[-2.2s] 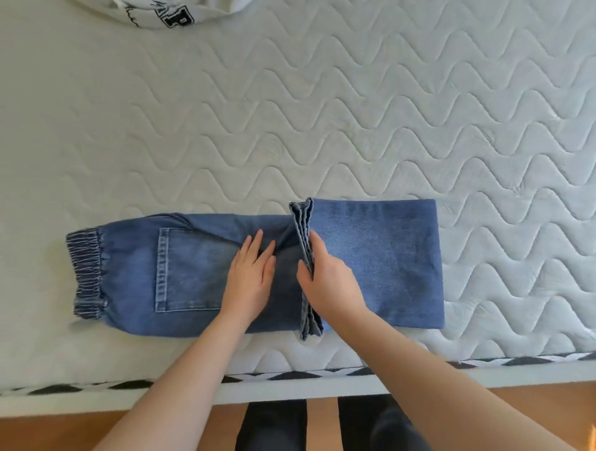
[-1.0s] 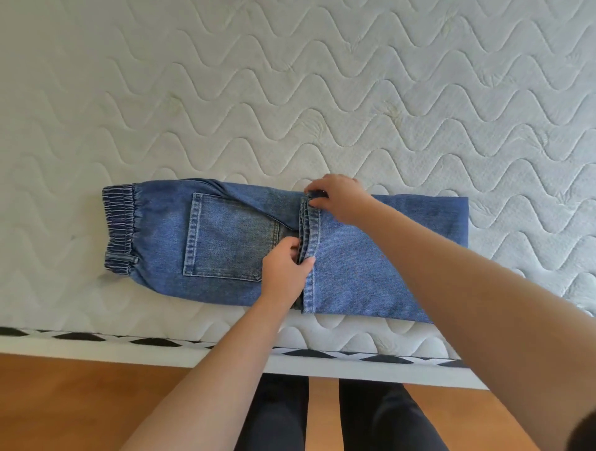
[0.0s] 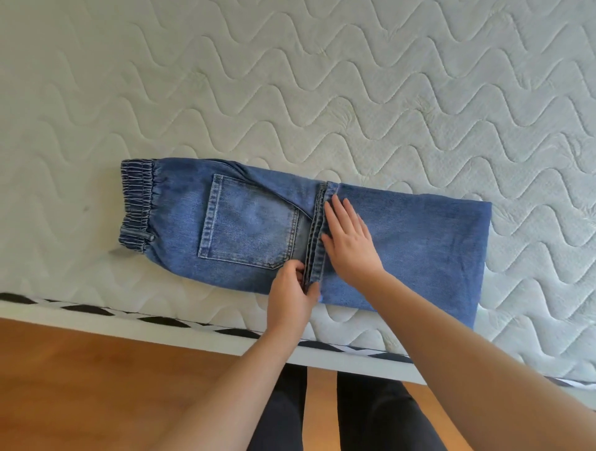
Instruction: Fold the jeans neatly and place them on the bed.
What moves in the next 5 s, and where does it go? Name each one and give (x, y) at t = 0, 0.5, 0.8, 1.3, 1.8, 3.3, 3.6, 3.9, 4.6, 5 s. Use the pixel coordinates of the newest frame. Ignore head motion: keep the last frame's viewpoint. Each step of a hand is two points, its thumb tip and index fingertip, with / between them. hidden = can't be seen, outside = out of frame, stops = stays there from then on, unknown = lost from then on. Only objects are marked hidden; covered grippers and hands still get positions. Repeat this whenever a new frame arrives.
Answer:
blue denim jeans: (298, 237) (299, 239) (298, 237) (280, 240) (303, 246) (391, 261) (407, 258) (385, 255) stops
left hand: (316, 280)/(304, 269) (185, 219)/(172, 195) (152, 200)/(123, 196) (139, 206)/(136, 184) (261, 241)/(274, 137) (443, 223)/(424, 210) (426, 211)/(428, 200) (385, 249)/(389, 219) (347, 225)/(340, 198) (311, 211)/(314, 221)
right hand: (325, 232)/(329, 202) (314, 234)/(320, 205) (313, 233)/(319, 204) (311, 232)/(318, 204) (313, 237)/(314, 201) (466, 240)/(500, 226) (460, 239)/(486, 215) (429, 245)/(447, 221) (474, 251)/(507, 243) (454, 251)/(475, 252)

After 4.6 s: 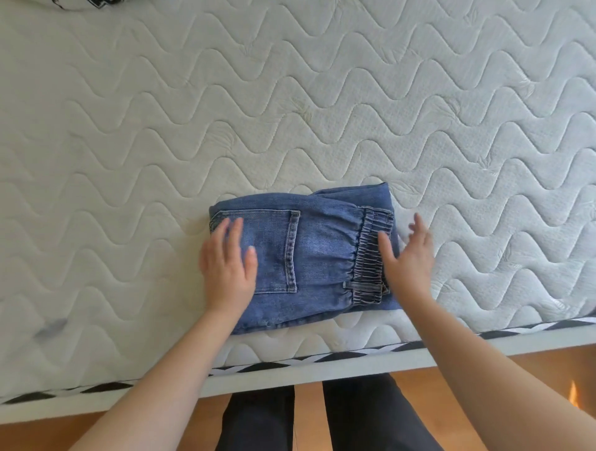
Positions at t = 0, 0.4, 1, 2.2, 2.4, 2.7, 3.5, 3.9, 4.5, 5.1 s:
blue denim jeans: (303, 259) (304, 259) (301, 269) hidden hidden hidden hidden hidden outside outside
left hand: (248, 246)/(234, 221) (214, 241)/(231, 246) (238, 267)/(217, 241) unknown
right hand: (380, 234)/(412, 216) (357, 240)/(384, 233) (356, 257)/(386, 232) unknown

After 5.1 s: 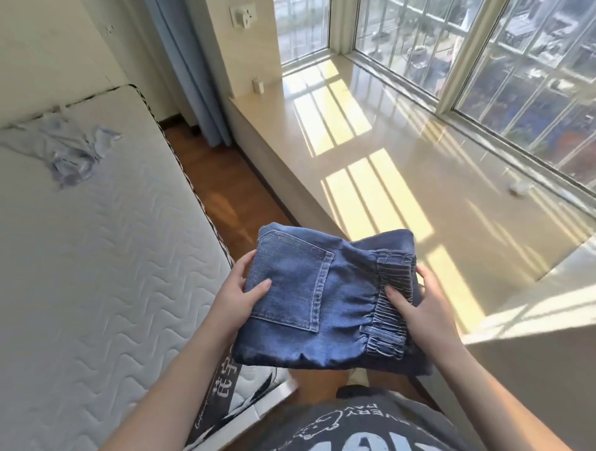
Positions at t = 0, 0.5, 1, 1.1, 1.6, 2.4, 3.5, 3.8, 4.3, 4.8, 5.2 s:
blue denim jeans: (331, 298) (295, 241) (227, 201) (219, 193) (187, 172) (146, 213) (160, 241) (160, 240) stops
left hand: (271, 280)/(261, 250) (239, 231)/(226, 208) (174, 191)/(154, 178) (167, 183)/(148, 173) (138, 161)/(120, 159) (89, 209)/(85, 211) (110, 227)/(107, 229) (110, 223)/(101, 231) (142, 239)/(127, 249) (164, 229)/(149, 237) (174, 229)/(163, 239)
right hand: (384, 287)/(404, 263) (332, 211)/(342, 192) (250, 166)/(258, 153) (239, 156)/(248, 146) (204, 136)/(204, 134) (164, 184)/(166, 184) (169, 210)/(177, 202) (166, 209)/(168, 196) (142, 226)/(130, 224) (161, 220)/(152, 220) (166, 221)/(157, 222)

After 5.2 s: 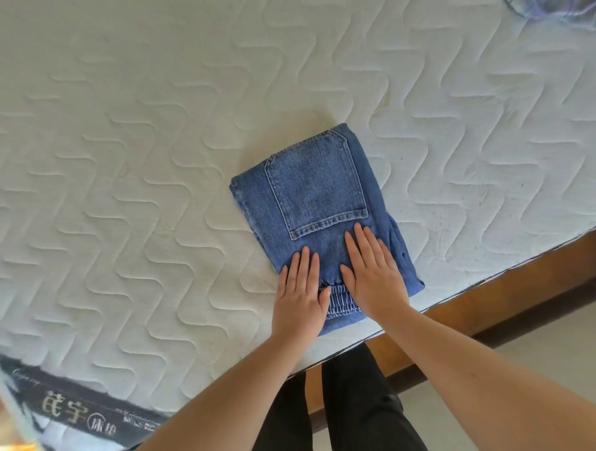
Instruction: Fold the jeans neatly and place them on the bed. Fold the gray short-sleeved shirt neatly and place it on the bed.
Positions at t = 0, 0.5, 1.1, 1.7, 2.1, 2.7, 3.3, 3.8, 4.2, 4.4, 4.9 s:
left hand: (324, 286)/(310, 257) (326, 280)/(312, 249) outside/(134, 446) unknown
right hand: (345, 265)/(354, 235) (342, 260)/(352, 228) outside/(377, 438) unknown

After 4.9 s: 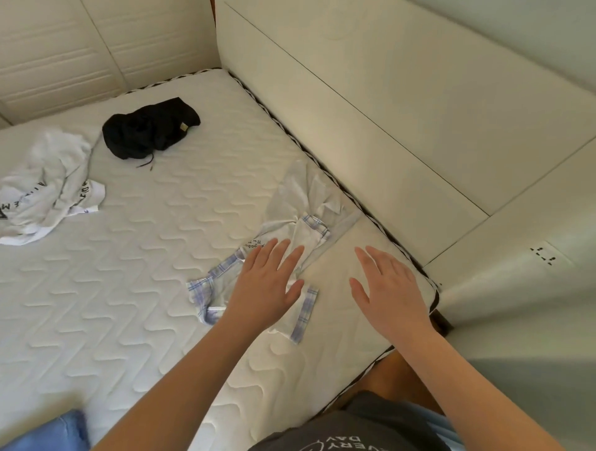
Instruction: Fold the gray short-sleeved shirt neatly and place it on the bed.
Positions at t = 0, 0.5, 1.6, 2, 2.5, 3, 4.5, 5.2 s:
gray shirt with plaid trim: (289, 231) (289, 231) (282, 240) (283, 268) (265, 291) (263, 290) (279, 346) (224, 376)
left hand: (299, 281)/(297, 249) (322, 233)/(319, 211) (313, 243)/(316, 239) (285, 286)/(291, 282) (248, 338)/(252, 314) (287, 331)/(275, 344) (188, 434)/(203, 439) (159, 399)/(178, 403)
right hand: (353, 278)/(361, 248) (361, 225)/(360, 203) (341, 230)/(336, 228) (317, 284)/(316, 284) (288, 322)/(279, 320) (325, 265)/(317, 246) (379, 292)/(381, 302) (215, 427)/(226, 405)

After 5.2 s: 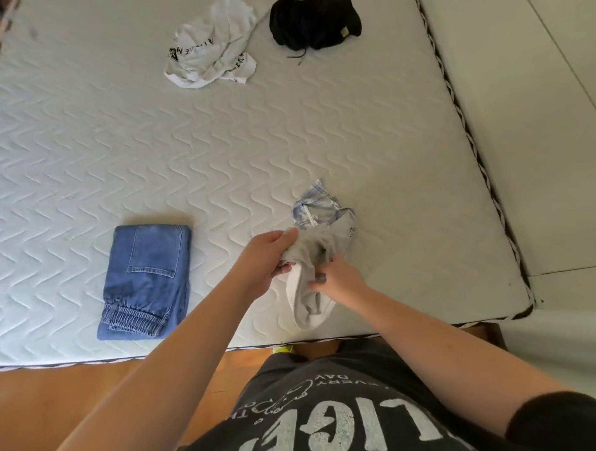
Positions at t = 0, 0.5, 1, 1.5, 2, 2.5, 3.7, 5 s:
gray shirt with plaid trim: (319, 256) (325, 244) (321, 237) (322, 234) (327, 231) (335, 98) (333, 210) (318, 207)
left hand: (295, 230)/(303, 243) (320, 236)/(317, 216) (291, 247)/(294, 251) (221, 204)/(230, 205) (229, 183)/(239, 185) outside (283, 164)/(292, 162) (309, 151)/(309, 167)
right hand: (306, 284)/(315, 276) (356, 234)/(345, 236) (365, 236)/(371, 252) (424, 201)/(417, 213) (442, 183)/(440, 199) outside (410, 84)/(394, 99) (357, 211)/(350, 213)

